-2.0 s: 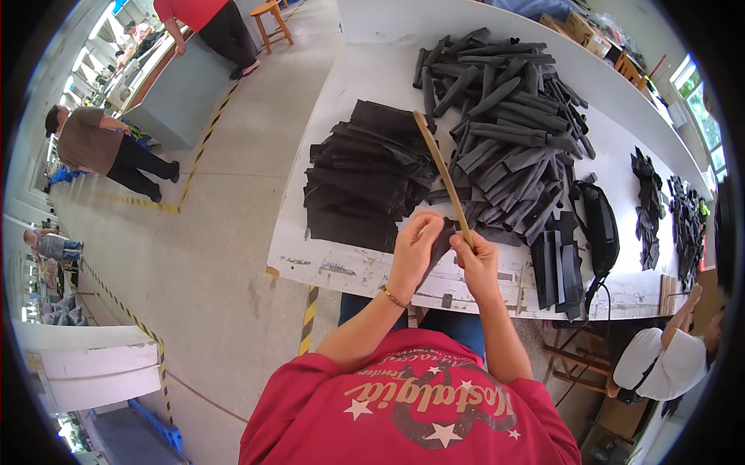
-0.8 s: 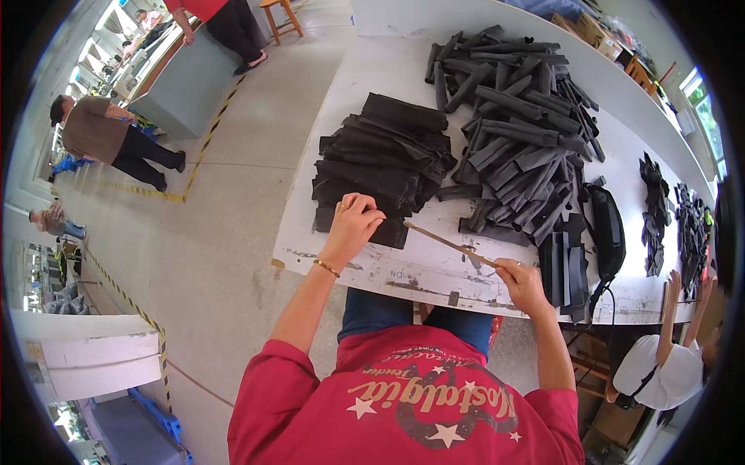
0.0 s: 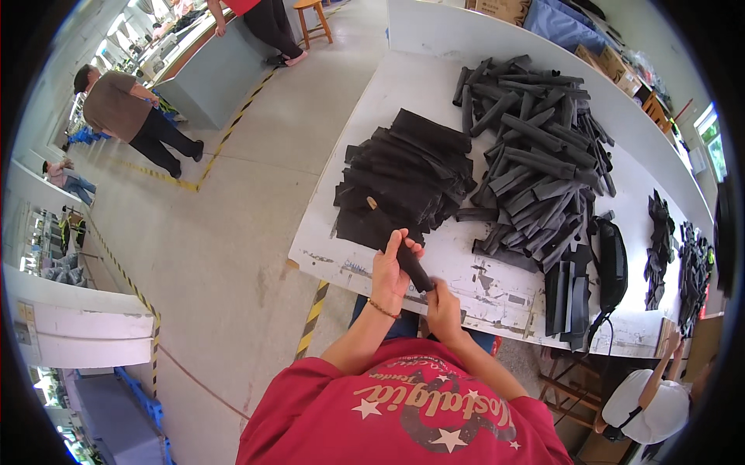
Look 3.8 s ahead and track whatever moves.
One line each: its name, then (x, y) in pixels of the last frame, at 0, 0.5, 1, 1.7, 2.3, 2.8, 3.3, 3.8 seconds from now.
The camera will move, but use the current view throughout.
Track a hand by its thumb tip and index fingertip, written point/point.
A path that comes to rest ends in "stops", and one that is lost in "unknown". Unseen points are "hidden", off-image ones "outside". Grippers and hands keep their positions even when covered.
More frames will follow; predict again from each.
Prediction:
wooden stick with notched tip: (402, 246) (431, 295) (499, 277) (509, 204) (558, 160) (505, 189) (546, 133) (460, 263)
dark fabric tube: (402, 246) (406, 254) (487, 265) (500, 262) (503, 271) (472, 259) hidden hidden
left hand: (394, 230)/(403, 231) (390, 214)/(398, 221) (436, 256)/(445, 228) (493, 273)/(491, 270) (483, 241)/(485, 241) (455, 217)/(464, 227) (406, 241)/(408, 235) (414, 240)/(414, 236)
right hand: (431, 289)/(430, 283) (462, 345)/(464, 342) (508, 318)/(508, 316) (515, 258)/(516, 258) (525, 222)/(520, 222) (483, 249)/(483, 252) (554, 191)/(550, 186) (501, 291)/(499, 284)

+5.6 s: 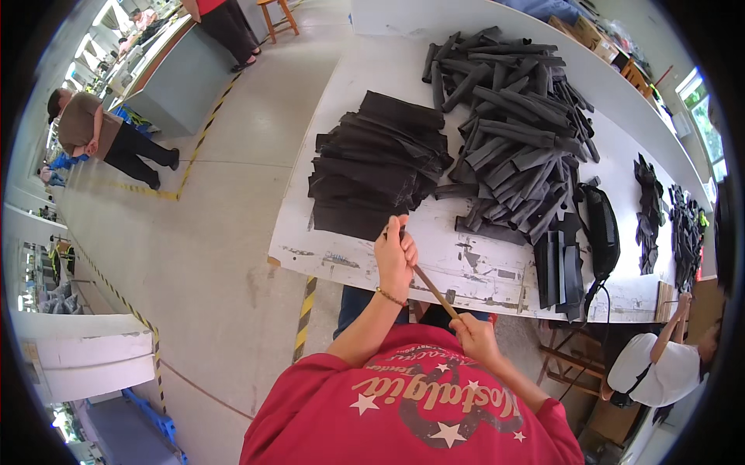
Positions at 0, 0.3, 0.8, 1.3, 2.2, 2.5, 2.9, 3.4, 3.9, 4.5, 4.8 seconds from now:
wooden stick with notched tip: (426, 280) (423, 266) (431, 266) (440, 271) (460, 267) (489, 168) (522, 142) (482, 152) (480, 165) (506, 131) (452, 241)
dark fabric tube: (398, 235) (398, 227) (413, 220) (435, 241) (408, 232) (447, 235) (477, 224) (451, 240) (450, 236) (526, 121) (526, 121)
left hand: (393, 218)/(405, 221) (404, 218)/(409, 209) (400, 205)/(417, 202) (428, 226)/(435, 218) (358, 192)/(377, 198) (408, 212)/(420, 219) (459, 279)/(459, 297) (447, 220)/(448, 216) (431, 214)/(438, 218) (387, 217)/(388, 210) (387, 217)/(391, 211)
right hand: (454, 323)/(455, 324) (449, 311)/(447, 317) (457, 317)/(454, 328) (445, 289)/(439, 301) (478, 320)/(481, 312) (451, 228)/(453, 228) (487, 191)/(487, 194) (464, 220)/(466, 204) (461, 222)/(458, 223) (524, 186)/(519, 181) (500, 264)/(497, 257)

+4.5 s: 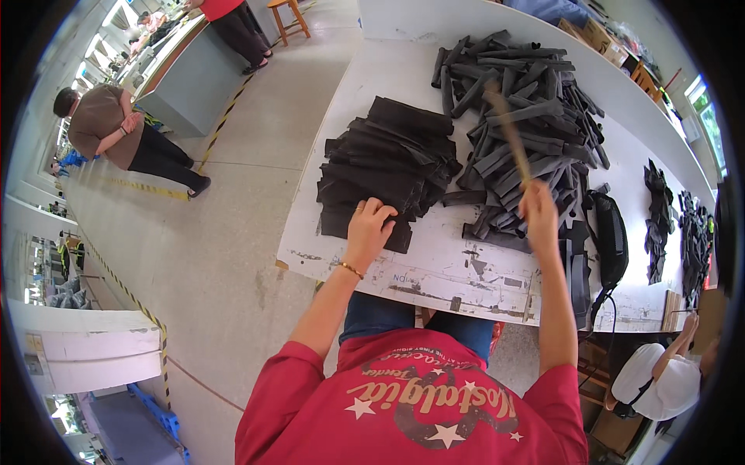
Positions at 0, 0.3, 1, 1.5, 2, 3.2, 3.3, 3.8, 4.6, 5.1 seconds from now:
wooden stick with notched tip: (511, 135) (456, 246) (409, 227) (400, 233) (416, 284) (463, 176) (453, 168) (508, 148) (484, 162) (466, 170)
dark fabric tube: (365, 228) (374, 230) (415, 234) (398, 237) (390, 251) (446, 232) (449, 234) (475, 227) (454, 233) (478, 240)
left hand: (391, 222)/(393, 215) (391, 222)/(395, 217) (405, 229)/(388, 210) (393, 223)/(403, 224) (380, 213)/(390, 223) (432, 230)/(436, 233) (447, 245)/(446, 246) (454, 252)/(459, 256) (440, 219)/(449, 225) (411, 185)/(423, 197)
right hand: (529, 191)/(524, 186) (504, 269)/(501, 263) (446, 267)/(439, 259) (422, 283)/(421, 274) (446, 327)/(445, 326) (449, 237)/(448, 245) (453, 227)/(453, 236) (485, 208)/(483, 224) (464, 230)/(461, 234) (481, 223)/(484, 228)

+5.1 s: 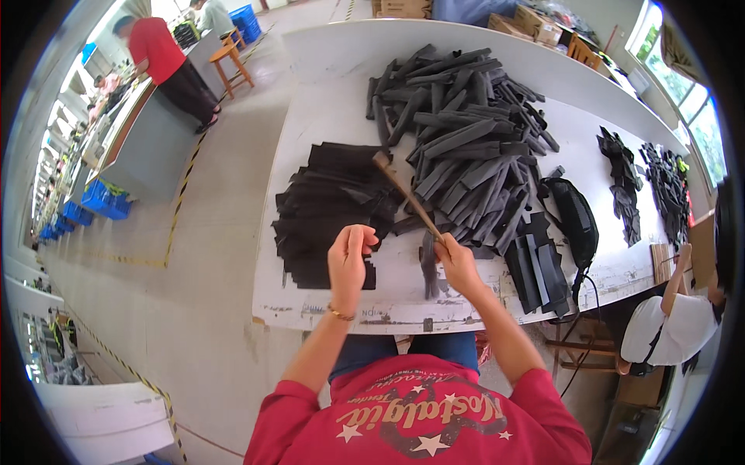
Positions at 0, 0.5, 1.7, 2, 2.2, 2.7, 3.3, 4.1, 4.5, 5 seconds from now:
wooden stick with notched tip: (410, 198) (419, 144) (452, 187) (405, 204) (409, 259) (413, 286) (416, 271) (360, 268) (381, 297) (397, 301)
dark fabric tube: (326, 273) (326, 273) (326, 273) (326, 273) (326, 273) (333, 276) (336, 277) (359, 273) (358, 271) (374, 275)
heap of gray fabric tubes: (463, 144) (465, 116) (465, 132) stops
left hand: (354, 228)/(370, 236) (331, 364)/(334, 354) outside (408, 323)/(414, 313) (355, 270)/(354, 262) (361, 265)/(359, 263) (353, 265)/(353, 261) (355, 262)/(357, 259) (354, 251)/(366, 254) (363, 249)/(371, 246)
right hand: (435, 245)/(440, 249) (463, 173)/(459, 166) (495, 200)/(497, 200) (453, 250)/(451, 248) (450, 291)/(450, 287) (459, 308)/(458, 307) (462, 284)/(461, 279) (401, 305)/(394, 295) (406, 327)/(405, 327) (417, 333)/(415, 335)

